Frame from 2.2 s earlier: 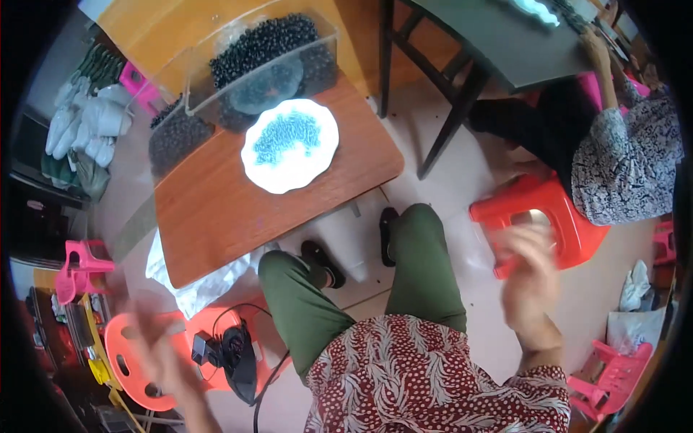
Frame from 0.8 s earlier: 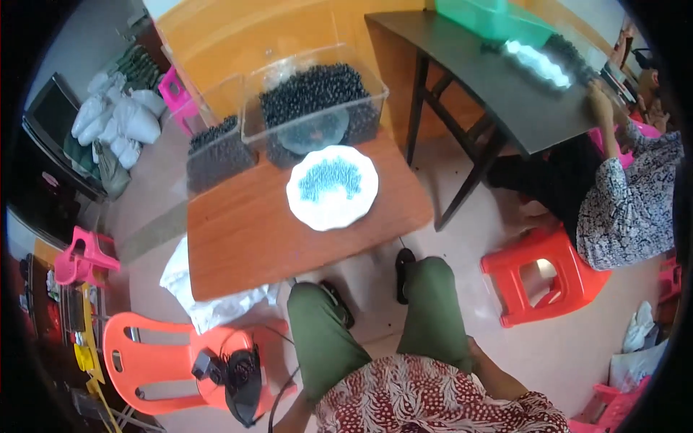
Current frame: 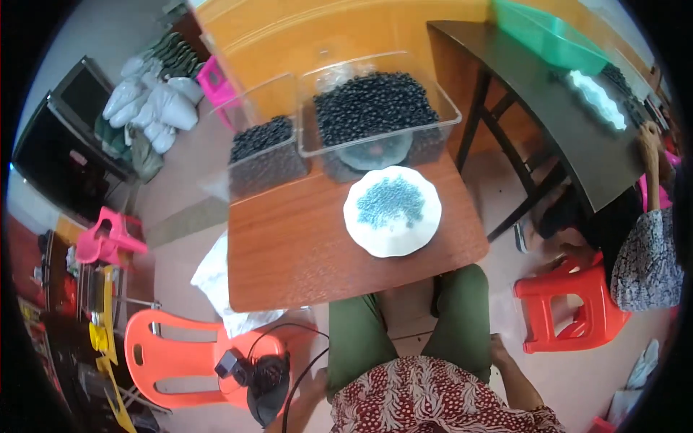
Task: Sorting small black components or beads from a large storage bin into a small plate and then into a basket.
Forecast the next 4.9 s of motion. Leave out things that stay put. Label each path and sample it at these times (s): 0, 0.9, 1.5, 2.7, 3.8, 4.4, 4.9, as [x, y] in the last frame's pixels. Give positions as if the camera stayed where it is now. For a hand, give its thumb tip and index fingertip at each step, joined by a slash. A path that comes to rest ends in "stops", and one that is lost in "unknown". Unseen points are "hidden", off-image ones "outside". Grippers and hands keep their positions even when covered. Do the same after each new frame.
black bead: hidden hidden hidden [344, 240] [336, 224] [336, 225] [342, 225]
left hand: [313, 373]/[320, 376] [301, 161]/[299, 155] [325, 123]/[323, 125] [337, 243]/[340, 229] [333, 225]/[335, 217] [336, 225]/[337, 217] [341, 226]/[344, 219]
right hand: [481, 344]/[478, 340] [384, 219]/[383, 217] [388, 222]/[392, 218] [388, 233]/[386, 224] [370, 101]/[369, 95] [385, 119]/[384, 117] [395, 222]/[389, 215]

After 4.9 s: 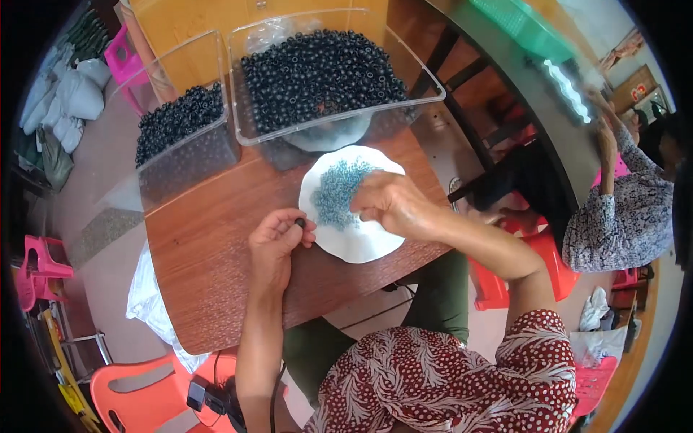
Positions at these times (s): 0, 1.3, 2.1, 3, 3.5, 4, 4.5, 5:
black bead: [300, 223] [344, 246] [360, 248] [357, 244] [356, 244] [361, 238] [340, 236] [323, 243]
left hand: [300, 225]/[300, 214] [343, 252]/[345, 236] [349, 250]/[347, 244] [348, 244]/[346, 236] [350, 246]/[347, 236] [360, 248]/[351, 234] [337, 240]/[339, 225] [315, 248]/[323, 229]
right hand: [366, 213]/[360, 206] [363, 255]/[361, 249] [375, 254]/[376, 250] [371, 257]/[374, 251] [368, 254]/[368, 247] [371, 243]/[373, 236] [377, 232]/[380, 229] [368, 244]/[371, 236]

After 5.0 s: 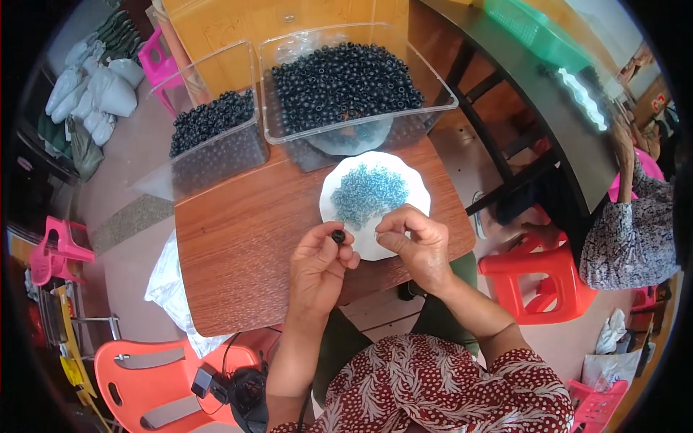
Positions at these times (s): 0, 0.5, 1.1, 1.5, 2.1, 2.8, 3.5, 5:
black bead: [338, 236] [353, 243] [360, 242] [329, 202] [320, 204] [322, 209] [327, 209] [344, 236]
left hand: [329, 239]/[339, 224] [343, 244]/[349, 235] [358, 245]/[363, 233] [320, 200]/[331, 194] [311, 203]/[322, 199] [312, 209]/[326, 206] [316, 210]/[328, 206] [332, 236]/[343, 230]
right hand: [380, 241]/[383, 232] [370, 249]/[370, 241] [366, 244]/[376, 238] [371, 161]/[371, 162] [343, 97]/[333, 102] [356, 95]/[349, 99] [349, 109]/[347, 109] [371, 243]/[369, 227]

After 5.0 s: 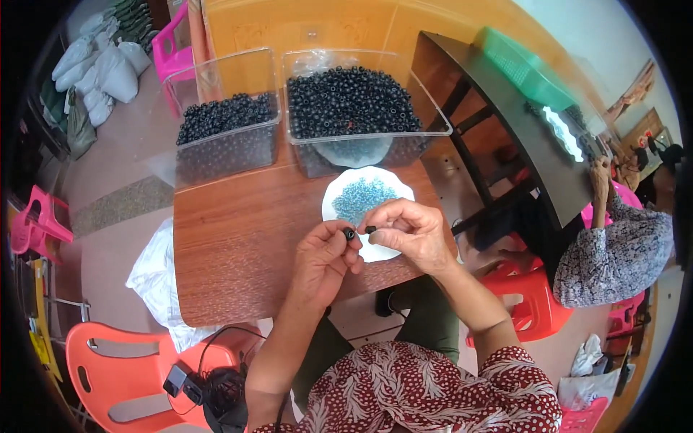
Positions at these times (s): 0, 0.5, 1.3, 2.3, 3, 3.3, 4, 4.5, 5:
black bead: [349, 233] [365, 238] [368, 238] [366, 239] [365, 239] [364, 238] [364, 245] [366, 249] [353, 246]
small black bead piece: [370, 229] [384, 237] [380, 240] [373, 241] [373, 238] [370, 238] [368, 247] hidden hidden
left hand: [339, 231]/[348, 227] [355, 237]/[363, 234] [359, 236]/[367, 233] [359, 238]/[365, 233] [355, 237]/[364, 236] [356, 236]/[363, 234] [360, 241]/[365, 241] [364, 246]/[367, 247] [347, 243]/[355, 239]
right hand: [375, 238]/[375, 224] [387, 246]/[383, 227] [382, 248]/[384, 234] [376, 249]/[379, 238] [377, 244]/[378, 236] [374, 244]/[376, 235] [371, 254]/[366, 238] [367, 260]/[368, 246] [365, 254]/[352, 239]

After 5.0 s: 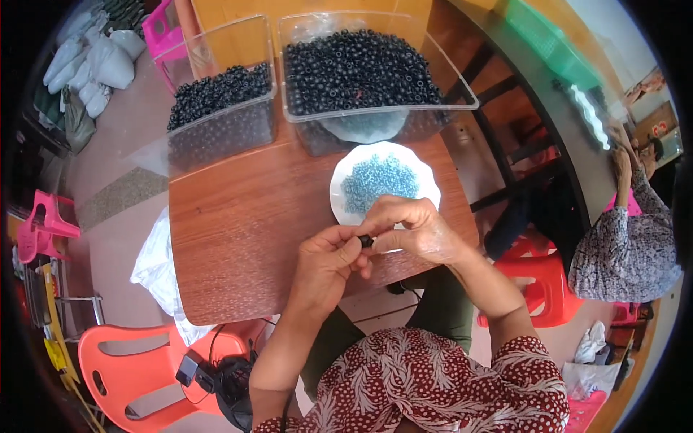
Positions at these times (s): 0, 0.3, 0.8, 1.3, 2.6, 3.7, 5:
black bead: [365, 240] [390, 247] [394, 248] hidden hidden hidden hidden
black bead: hidden hidden hidden hidden hidden [361, 119] [380, 214]
left hand: [358, 237]/[367, 231] [381, 241]/[387, 238] [388, 242]/[393, 244] [247, 180]/[243, 173] [346, 204]/[350, 191] [326, 189]/[327, 175] [377, 219]/[381, 206]
right hand: [378, 249]/[363, 233] [402, 248]/[389, 239] [404, 250]/[400, 243] [454, 259]/[448, 252] [401, 119]/[402, 113] [372, 128]/[367, 109] [392, 220]/[393, 215]

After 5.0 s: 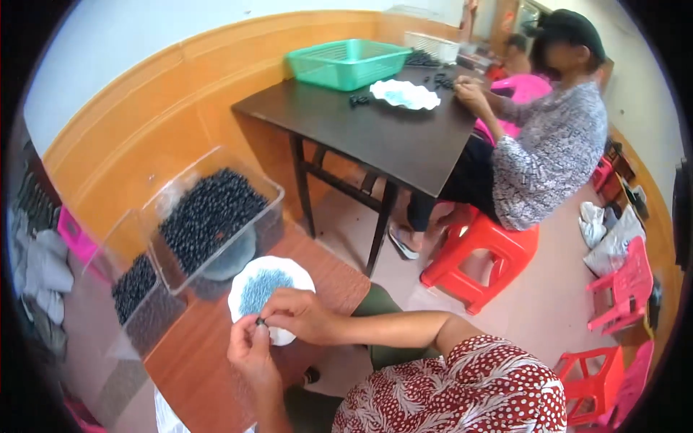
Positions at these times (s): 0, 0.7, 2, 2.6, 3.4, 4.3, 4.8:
black bead: [260, 322] [269, 323] [244, 339] [227, 374] hidden [279, 345] [278, 346]
left hand: [262, 325]/[259, 315] [272, 326]/[264, 323] [247, 343]/[243, 336] [228, 376]/[224, 370] [276, 341]/[275, 334] [282, 351]/[277, 344] [278, 352]/[275, 345]
right hand: [269, 321]/[266, 318] [277, 320]/[275, 316] [255, 333]/[249, 326] [199, 355]/[200, 356] [288, 345]/[290, 339] [289, 346]/[287, 340] [286, 345]/[283, 337]

